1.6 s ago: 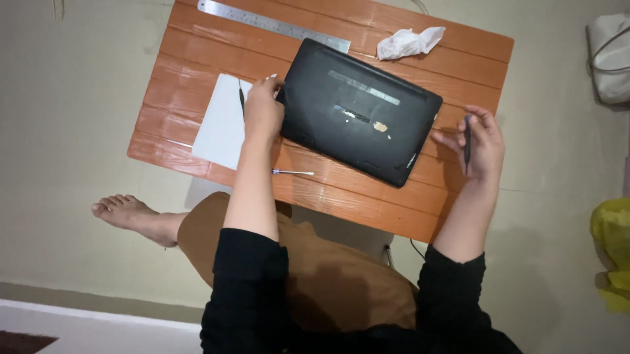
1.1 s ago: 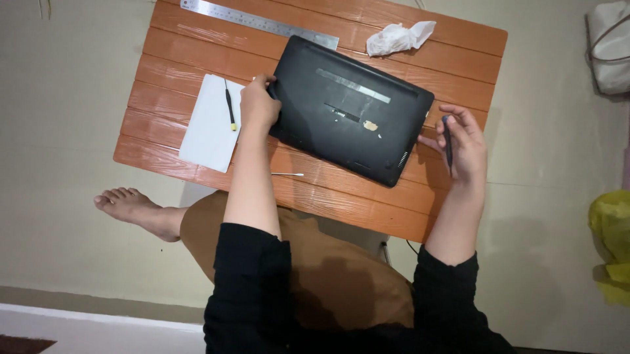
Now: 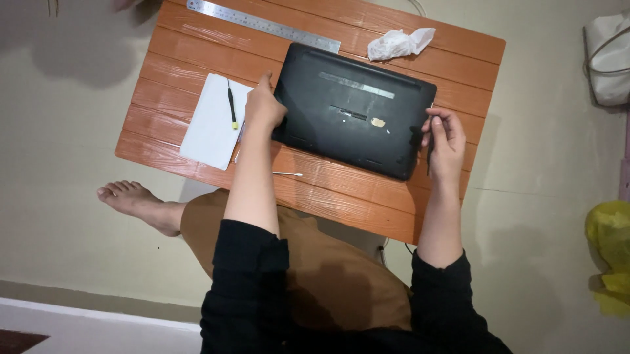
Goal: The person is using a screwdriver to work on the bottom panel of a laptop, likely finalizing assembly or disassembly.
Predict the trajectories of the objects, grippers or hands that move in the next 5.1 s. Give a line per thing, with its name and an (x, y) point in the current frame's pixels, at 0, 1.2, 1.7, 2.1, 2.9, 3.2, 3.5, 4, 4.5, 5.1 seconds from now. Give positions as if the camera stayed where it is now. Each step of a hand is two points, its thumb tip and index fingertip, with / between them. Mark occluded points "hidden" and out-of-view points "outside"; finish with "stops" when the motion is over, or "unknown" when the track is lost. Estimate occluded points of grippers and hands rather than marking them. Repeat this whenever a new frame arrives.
black laptop: (352, 111) (354, 118) (359, 118) (365, 126) (367, 126) (368, 128) (368, 130) (363, 118) stops
dark blue-handled screwdriver: (430, 145) (428, 146) hidden hidden hidden hidden hidden hidden (373, 150) (393, 123)
left hand: (274, 112)/(267, 77) (274, 112)/(268, 79) (290, 120)/(279, 82) (297, 134)/(293, 99) (300, 148)/(295, 104) (303, 163)/(298, 109) (302, 130)/(297, 78) (368, 129)/(370, 50) (333, 127)/(335, 63) (297, 141)/(297, 108)
right hand: (437, 119)/(429, 111) (437, 118)/(428, 111) (434, 125)/(425, 116) (442, 120)/(436, 109) (436, 119)/(430, 108) (439, 116)/(432, 107) (444, 120)/(433, 109) (384, 140)/(388, 131) (357, 141)/(358, 136) (386, 111)/(377, 109)

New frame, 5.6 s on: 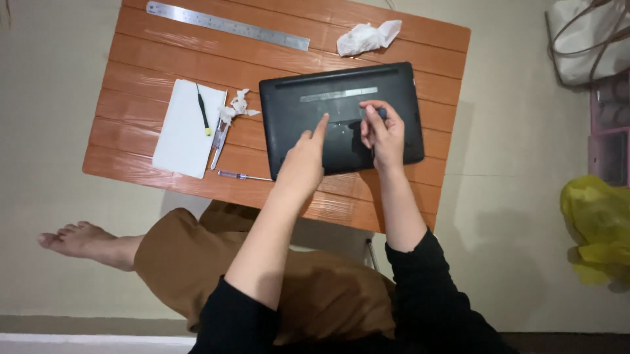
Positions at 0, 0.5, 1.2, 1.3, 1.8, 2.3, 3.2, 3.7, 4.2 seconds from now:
black laptop: (342, 120) (342, 120) (342, 120) (342, 120) (343, 114) (343, 122) (347, 122) (352, 127) (357, 123)
dark blue-handled screwdriver: (379, 122) (413, 114) (351, 132) (354, 128) (356, 122) (349, 170) (359, 161) (349, 176) (347, 174)
left hand: (313, 170)/(323, 118) (293, 142)/(284, 96) (328, 143)/(320, 106) (330, 135)/(320, 101) (313, 114)/(295, 84) (305, 125)/(277, 85) (323, 133)/(279, 83) (317, 123)/(281, 93) unknown
right hand: (371, 106)/(364, 103) (398, 101)/(399, 94) (329, 147)/(330, 138) (333, 141)/(334, 133) (341, 123)/(341, 120) (349, 152)/(348, 151) (346, 173)/(350, 175) (340, 191)/(341, 192) (338, 186)/(340, 187)

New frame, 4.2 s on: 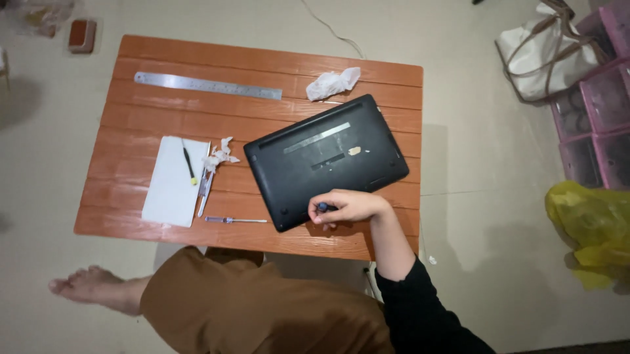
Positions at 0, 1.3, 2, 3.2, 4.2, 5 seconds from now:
black laptop: (326, 161) (326, 161) (326, 161) (331, 159) (345, 155) (345, 155)
dark blue-handled screwdriver: (323, 207) (334, 169) (330, 174) (343, 182) (361, 159) (361, 158)
right hand: (316, 220)/(318, 221) (323, 176)/(321, 178) (318, 183)/(319, 185) (333, 190)/(333, 193) (348, 162)/(345, 164) (348, 161)/(345, 162)

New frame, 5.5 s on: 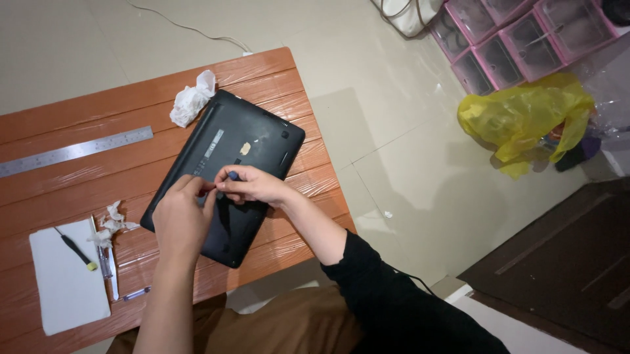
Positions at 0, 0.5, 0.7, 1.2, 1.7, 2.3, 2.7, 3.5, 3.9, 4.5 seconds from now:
dark blue-handled screwdriver: (233, 176) (234, 176) (234, 177) (233, 177) (231, 181) (233, 177) (235, 176) (241, 178) (245, 182) (253, 182)
left hand: (212, 195)/(209, 195) (211, 193)/(208, 194) (211, 193)/(208, 195) (211, 192)/(207, 196) (204, 203)/(199, 206) (202, 211)/(198, 214) (204, 211)/(199, 213) (202, 215)/(197, 213) (202, 217)/(200, 215) (199, 224)/(200, 216)
right hand: (220, 185)/(218, 186) (221, 186)/(218, 186) (221, 186)/(217, 186) (220, 186)/(217, 187) (222, 185)/(217, 183) (218, 185)/(215, 183) (221, 185)/(218, 185) (228, 189)/(222, 191) (232, 193)/(225, 194) (241, 194)/(236, 193)

